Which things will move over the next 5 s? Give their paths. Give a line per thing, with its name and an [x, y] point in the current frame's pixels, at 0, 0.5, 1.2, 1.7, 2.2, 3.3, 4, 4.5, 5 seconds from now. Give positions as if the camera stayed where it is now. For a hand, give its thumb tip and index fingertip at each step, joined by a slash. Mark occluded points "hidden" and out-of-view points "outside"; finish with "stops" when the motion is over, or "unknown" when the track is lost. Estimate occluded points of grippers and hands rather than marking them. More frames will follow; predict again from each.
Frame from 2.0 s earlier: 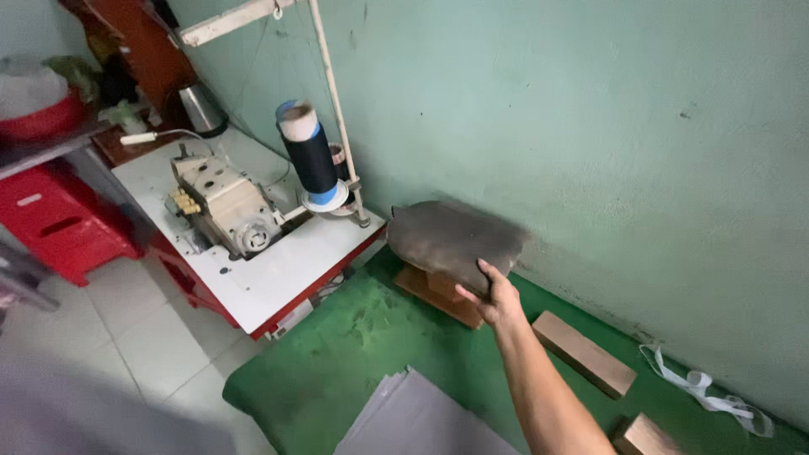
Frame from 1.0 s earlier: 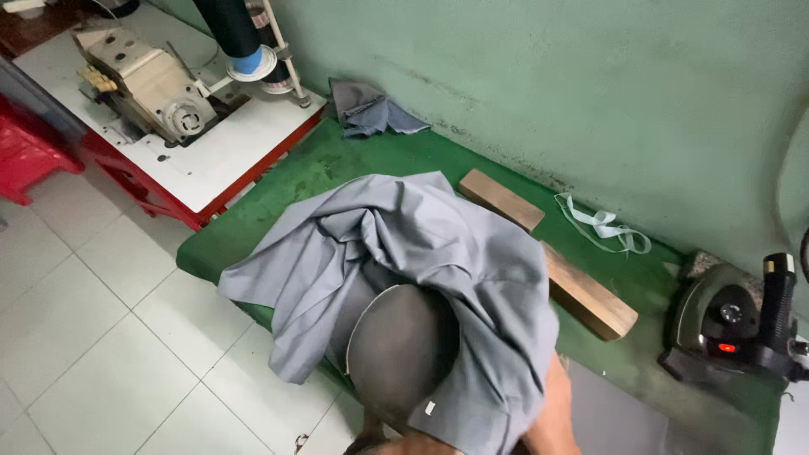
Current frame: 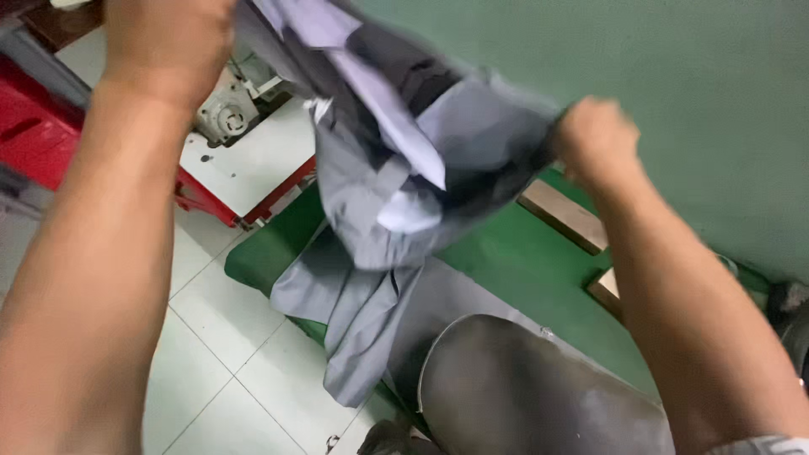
grey trousers: [392, 190] [440, 326] [482, 368] [457, 304] [532, 304] [514, 334] [528, 328] [528, 333] [502, 322]
steam iron: [794, 348] [794, 348] [794, 348] [794, 348] [794, 348] [794, 348] [794, 348] [794, 348] outside
right hand: [572, 145]/[567, 163] [632, 354]/[631, 344] [665, 400]/[651, 349] [629, 345]/[617, 330] outside/[778, 446] outside outside unknown

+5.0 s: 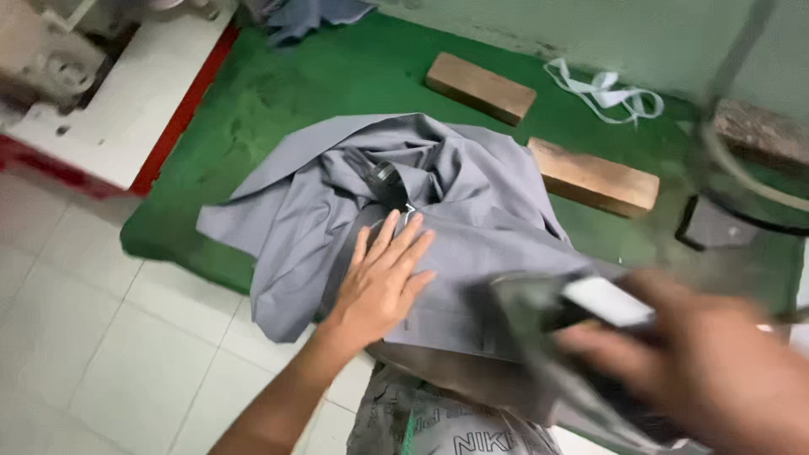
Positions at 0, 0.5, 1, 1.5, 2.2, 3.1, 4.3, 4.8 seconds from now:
grey trousers: [398, 221] [362, 210] [454, 239] stops
steam iron: [594, 354] [496, 336] [446, 271] [503, 359] [490, 313] [608, 392] [520, 351] [609, 410]
light wooden block: [594, 177] [594, 177] [594, 177] [594, 177] [594, 177] [594, 177] [590, 180] [597, 129]
left hand: [430, 278]/[428, 234] [417, 203]/[409, 180] [401, 375]/[393, 351] [332, 285]/[337, 265] [386, 339]/[393, 325] [406, 379]/[410, 341] [537, 172]/[557, 153] [574, 160]/[637, 111]
right hand: [577, 339]/[610, 307] [420, 284]/[478, 298] [358, 227]/[416, 227] [437, 340]/[480, 335] [405, 255]/[462, 267] [590, 340]/[639, 382] [454, 367]/[512, 365] [602, 357]/[641, 381]

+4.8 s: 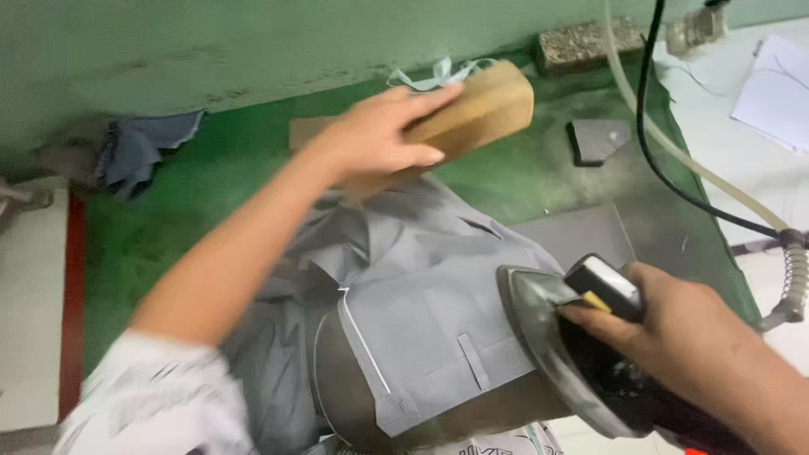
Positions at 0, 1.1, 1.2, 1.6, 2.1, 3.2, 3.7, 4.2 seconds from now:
grey trousers: [392, 303] [392, 303] [392, 303] [392, 303] [370, 284] [341, 275] [353, 301] [364, 297]
steam iron: [600, 354] [605, 105] [607, 105] [604, 92] stops
light wooden block: [442, 130] [441, 381] [410, 400] [406, 148] [444, 163] stops
left hand: [441, 165]/[465, 96] [457, 387]/[458, 367] [404, 409]/[394, 390] [423, 181]/[426, 125] [575, 349]/[557, 247] [276, 401]/[288, 344] [302, 420]/[299, 382] [295, 437]/[317, 400]
right hand: [565, 321]/[607, 317] [595, 49]/[620, 69] [596, 49]/[629, 64] [627, 161]/[620, 124] [608, 259]/[604, 233] [567, 267]/[533, 242] [559, 326]/[548, 291] [599, 345]/[564, 317]

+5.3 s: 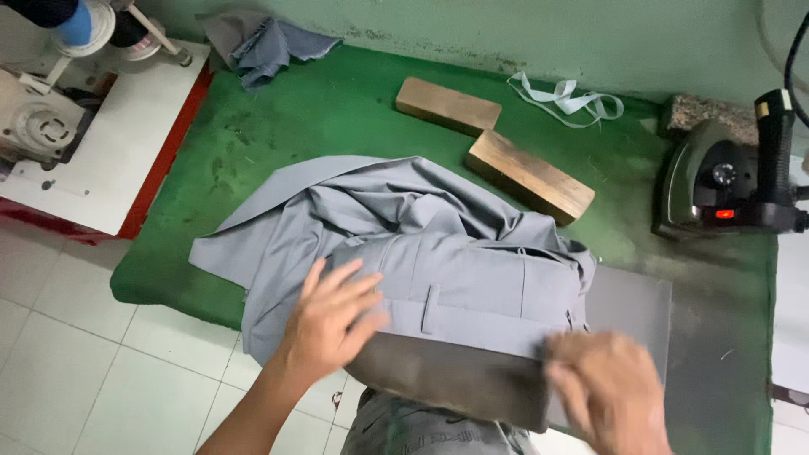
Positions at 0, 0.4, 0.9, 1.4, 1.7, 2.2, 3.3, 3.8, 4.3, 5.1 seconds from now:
grey trousers: [404, 259] [371, 242] stops
steam iron: [727, 177] [727, 177] [727, 177] [548, 295] [489, 308] [517, 313] [562, 350] [555, 320] [497, 312] [525, 325]
left hand: [390, 319]/[382, 299] [453, 332]/[444, 264] [385, 280]/[359, 246] [321, 286]/[317, 284] [297, 313]/[350, 303] [292, 318]/[311, 350] [419, 305]/[416, 247] [406, 298]/[399, 239] [362, 284]/[344, 239] [352, 306]/[351, 249]
right hand: [547, 373]/[549, 334] [491, 373]/[517, 303] unknown

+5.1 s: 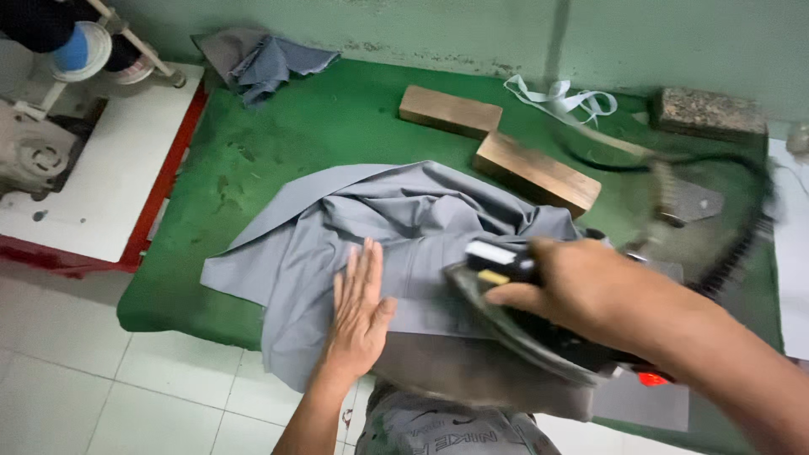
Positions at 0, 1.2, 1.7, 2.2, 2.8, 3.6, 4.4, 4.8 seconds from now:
grey trousers: [386, 253] [386, 253] [386, 253] [386, 253] [386, 253] [386, 253] [417, 269] [467, 206]
steam iron: [550, 316] [447, 332] [539, 300] [631, 320] [677, 356] [726, 173] stops
light wooden block: [537, 173] [537, 173] [544, 175] [498, 151] [474, 272] [516, 302] [533, 155] [533, 155]
left hand: [389, 307]/[378, 252] [344, 260]/[356, 244] [502, 201]/[543, 165] [441, 216]/[471, 149] [455, 318]/[473, 268] [454, 368]/[494, 336] [552, 225]/[560, 194] [356, 236]/[389, 191]
right hand: [487, 304]/[535, 288] [389, 349]/[432, 316] [480, 336]/[533, 321] [600, 293]/[651, 303] [640, 341]/[669, 335] [748, 118]/[752, 159] [594, 352]/[599, 313] [752, 191]/[746, 164]

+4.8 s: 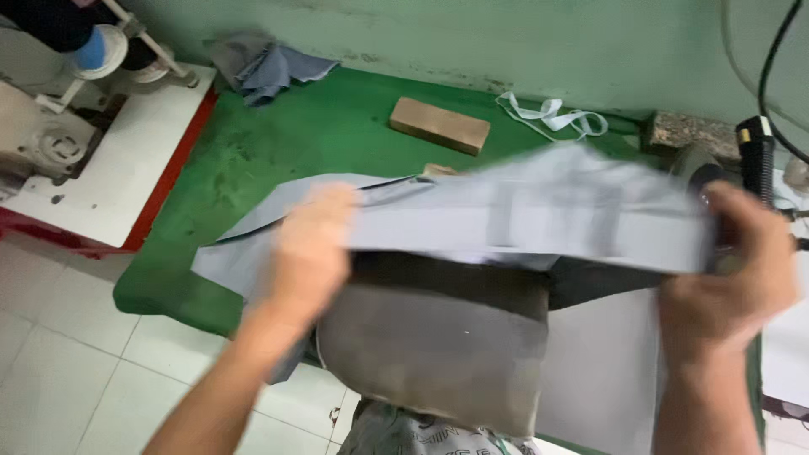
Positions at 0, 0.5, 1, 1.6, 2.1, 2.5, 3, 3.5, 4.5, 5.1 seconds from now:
grey trousers: [442, 221] [393, 246] [411, 139] [417, 258] [403, 250] [403, 250] [395, 246] [408, 262] [399, 250] [406, 253]
left hand: [316, 243]/[348, 203] [283, 305]/[299, 265] [254, 96]/[267, 55] [300, 340]/[340, 315] [450, 370]/[457, 328] [374, 375]/[359, 312] [402, 329]/[392, 284] [302, 280]/[318, 295] [405, 331]/[411, 290] [421, 344]/[421, 295]
right hand: [700, 230]/[694, 202] [614, 283]/[601, 251] [736, 154]/[764, 124] [665, 408]/[648, 338] [492, 363]/[484, 315] [466, 395]/[482, 335] [424, 338]/[431, 284] [498, 280]/[519, 266] [472, 329]/[492, 275] [518, 387]/[547, 327]

